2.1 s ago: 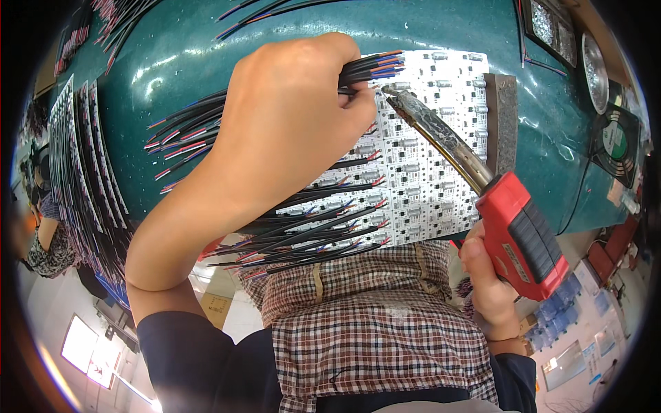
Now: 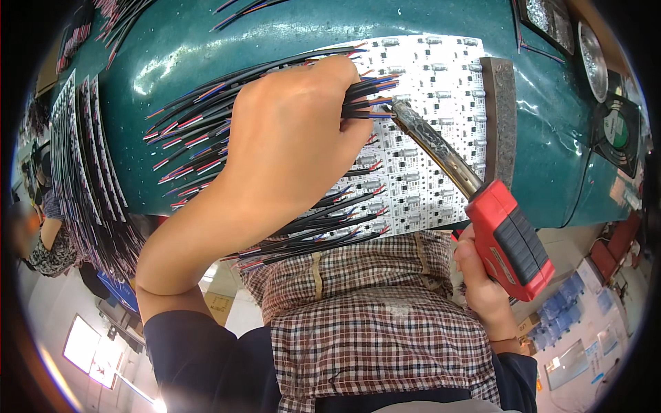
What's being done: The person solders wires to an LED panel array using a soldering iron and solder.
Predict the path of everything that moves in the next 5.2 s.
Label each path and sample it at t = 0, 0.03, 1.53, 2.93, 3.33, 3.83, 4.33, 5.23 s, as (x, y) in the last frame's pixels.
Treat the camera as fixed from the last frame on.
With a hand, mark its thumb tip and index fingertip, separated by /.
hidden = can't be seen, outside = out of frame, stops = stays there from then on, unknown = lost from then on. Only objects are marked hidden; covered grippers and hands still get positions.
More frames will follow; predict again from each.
red soldering gun: (498, 220) (498, 220) (511, 234) (488, 235) (485, 234) (501, 236) (493, 246) (480, 240)
bunch of black wires with blue and brown tips: (356, 97) (356, 97) (348, 51) (359, 112) (361, 114) (362, 112) (353, 143) (360, 137)
left hand: (357, 107)/(340, 96) (357, 107)/(340, 96) (348, 63)/(334, 45) (359, 123)/(347, 117) (359, 124)/(346, 118) (364, 121)/(353, 109) (369, 137)/(358, 127) (365, 138)/(349, 135)
right hand: (447, 252)/(456, 228) (447, 252)/(456, 228) (464, 255)/(472, 232) (444, 260)/(451, 241) (444, 258)/(449, 240) (460, 255)/(465, 236) (446, 267)/(454, 249) (437, 261)/(445, 246)

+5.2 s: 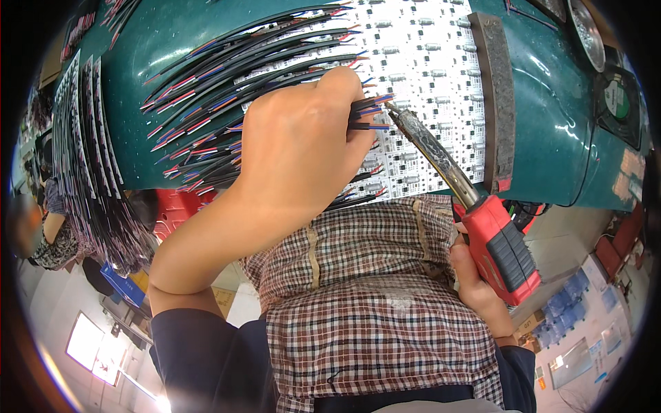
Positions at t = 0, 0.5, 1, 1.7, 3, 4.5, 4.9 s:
red soldering gun: (490, 227) (483, 228) (500, 229) (492, 235) (478, 235) stops
bunch of black wires with blue and brown tips: (357, 112) (358, 108) (357, 104) (350, 125) (355, 123) (355, 150) (359, 148)
left hand: (363, 113)/(345, 108) (362, 114)/(346, 106) (363, 113)/(350, 101) (364, 128)/(349, 126) (358, 131)/(347, 130) (365, 147)/(352, 145) (364, 147)/(349, 146)

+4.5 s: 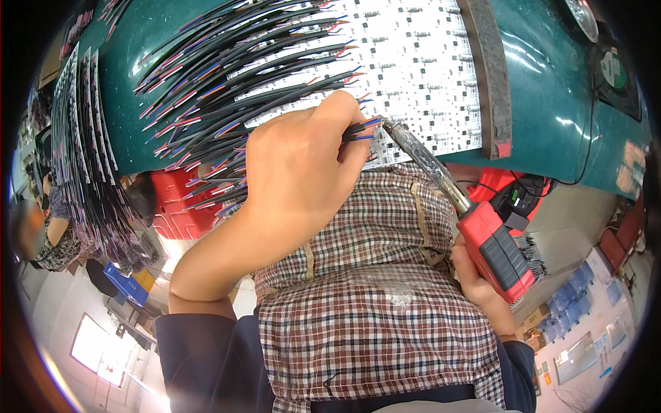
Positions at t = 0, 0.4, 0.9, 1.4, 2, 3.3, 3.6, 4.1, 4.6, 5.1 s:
bunch of black wires with blue and brown tips: (351, 132) (355, 130) (356, 130) (358, 130) (356, 120) (358, 139) (360, 136) (363, 134) (366, 138) (375, 137)
left hand: (362, 129)/(347, 127) (361, 129)/(344, 128) (361, 126)/(346, 124) (360, 126)/(345, 127) (361, 125)/(349, 124) (370, 142)/(352, 140) (369, 138)/(352, 138) (367, 137)/(351, 135) (367, 140)/(354, 140) (370, 144)/(355, 144)
right hand: (447, 246)/(454, 237) (447, 247)/(455, 235) (445, 245)/(454, 235) (449, 253)/(458, 235) (447, 252)/(454, 236) (446, 259)/(455, 242) (445, 256)/(453, 240) (447, 260)/(456, 243) (444, 259)/(453, 241) (451, 257)/(460, 238)

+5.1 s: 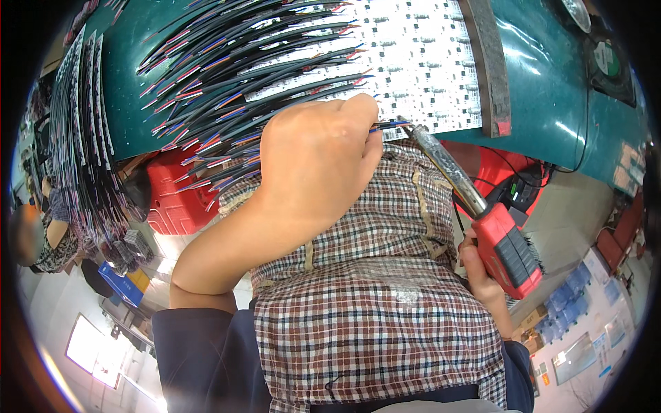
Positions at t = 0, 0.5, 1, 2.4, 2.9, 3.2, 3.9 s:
red soldering gun: (497, 230) (524, 228) (548, 214) (602, 194) (619, 182) (608, 128) (571, 104)
bunch of black wires with blue and brown tips: (378, 126) (358, 79) hidden hidden hidden hidden hidden
left hand: (372, 133)/(357, 133) (349, 85)/(348, 77) unknown
right hand: (454, 253)/(463, 233) (478, 242)/(484, 228) (510, 224)/(516, 212) (563, 206)/(558, 196) (579, 189)/(581, 166) (567, 151)/(567, 133) (535, 150)/(540, 108)

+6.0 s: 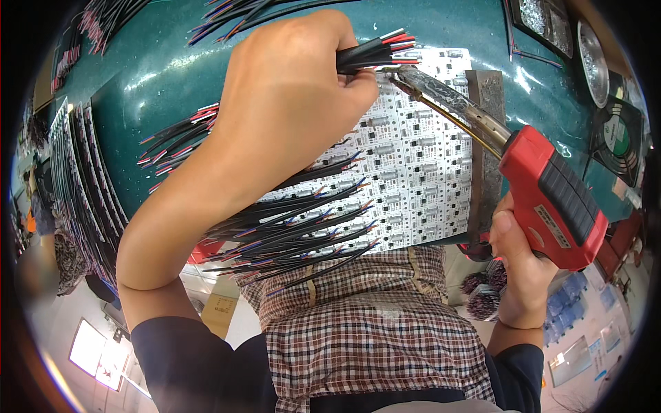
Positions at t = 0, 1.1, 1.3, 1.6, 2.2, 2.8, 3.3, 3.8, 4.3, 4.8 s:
red soldering gun: (537, 173) (550, 189) (559, 187) (568, 192) (533, 196) (529, 190) (536, 194) (539, 198) (529, 203) (542, 206)
bunch of black wires with red and white tips: (354, 57) (354, 53) (354, 53) (359, 42) (352, 94) (355, 95) (351, 83) (354, 86) stops
left hand: (364, 71)/(330, 69) (368, 78)/(337, 69) (374, 82)/(348, 67) (381, 87)/(373, 29) (369, 100)/(339, 88) (369, 98)/(333, 93) (363, 96)/(334, 91) (358, 99)/(340, 88) (367, 100)/(338, 88) (356, 101)/(335, 89)
right hand: (494, 214)/(513, 179) (504, 220)/(514, 197) (513, 215)/(519, 210) (522, 217)/(525, 217) (484, 236)/(496, 211) (486, 230)/(499, 201) (490, 234)/(504, 207) (485, 240)/(498, 215) (480, 245)/(494, 222) (498, 237)/(509, 210)

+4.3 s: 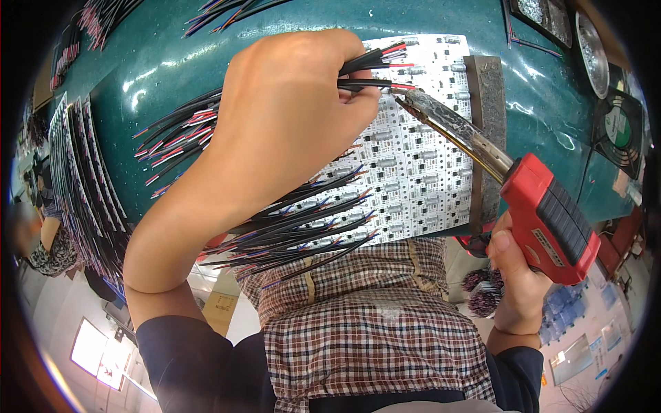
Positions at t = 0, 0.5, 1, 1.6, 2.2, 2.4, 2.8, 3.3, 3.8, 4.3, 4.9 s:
red soldering gun: (536, 196) (549, 199) (559, 203) (529, 202) (527, 196) (529, 198) (526, 197) (533, 198) (523, 200) (529, 203) (522, 206)
bunch of black wires with red and white tips: (354, 67) (357, 70) (349, 54) (354, 106) (356, 106) (357, 107) (355, 106) (359, 107) (356, 103) (354, 101) (352, 92)
left hand: (367, 87)/(337, 75) (356, 89)/(334, 77) (353, 63)/(341, 67) (368, 106)/(344, 104) (363, 106)/(344, 102) (363, 105)/(344, 101) (365, 105)/(346, 99) (362, 103)/(346, 100) (365, 106)/(348, 98) (365, 106)/(347, 96) (366, 105)/(349, 91)
right hand: (486, 240)/(500, 217) (505, 232)/(516, 204) (508, 234)/(513, 226) (483, 240)/(494, 214) (479, 240)/(489, 218) (481, 238)/(492, 216) (478, 238)/(488, 217) (481, 239)/(491, 218) (477, 242)/(488, 219) (479, 240)/(490, 218) (475, 248)/(486, 224)

